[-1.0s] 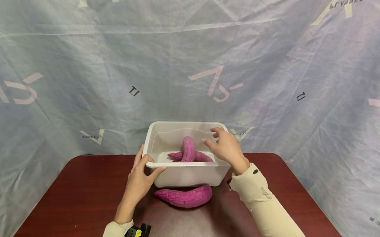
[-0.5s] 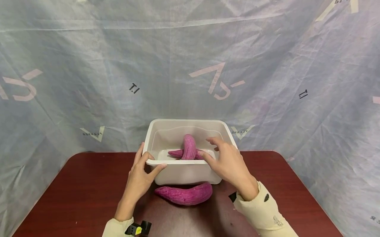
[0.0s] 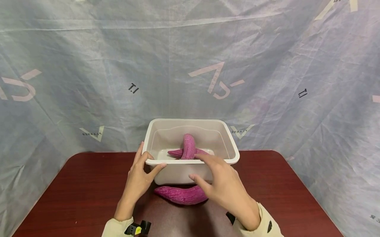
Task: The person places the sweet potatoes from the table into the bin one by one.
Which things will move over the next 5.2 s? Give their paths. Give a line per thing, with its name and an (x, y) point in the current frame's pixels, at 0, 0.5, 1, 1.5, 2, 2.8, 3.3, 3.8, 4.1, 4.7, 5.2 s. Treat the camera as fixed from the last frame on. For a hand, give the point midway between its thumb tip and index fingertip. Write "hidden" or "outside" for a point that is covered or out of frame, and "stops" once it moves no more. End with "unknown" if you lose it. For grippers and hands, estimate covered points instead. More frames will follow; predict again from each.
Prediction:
purple sweet potato: (185, 196) (185, 196) (185, 196) (185, 196) (185, 196) (184, 194) (184, 195) (183, 196) (184, 196) (187, 198) (194, 186)
right hand: (194, 166) (188, 184) (186, 187) (189, 189) (189, 193) (189, 194) (188, 195) (187, 196) (189, 196) (194, 197) (204, 187)

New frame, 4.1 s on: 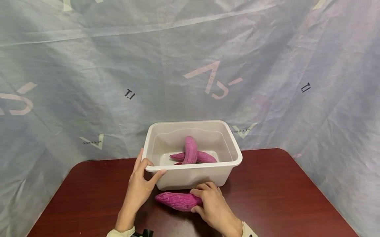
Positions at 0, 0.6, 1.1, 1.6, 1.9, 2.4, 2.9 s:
purple sweet potato: (186, 201) (189, 204) (194, 191) (184, 161) (180, 146) (175, 137) (177, 155)
right hand: (191, 201) (196, 203) (204, 192) (193, 161) (186, 147) (180, 136) (185, 132)

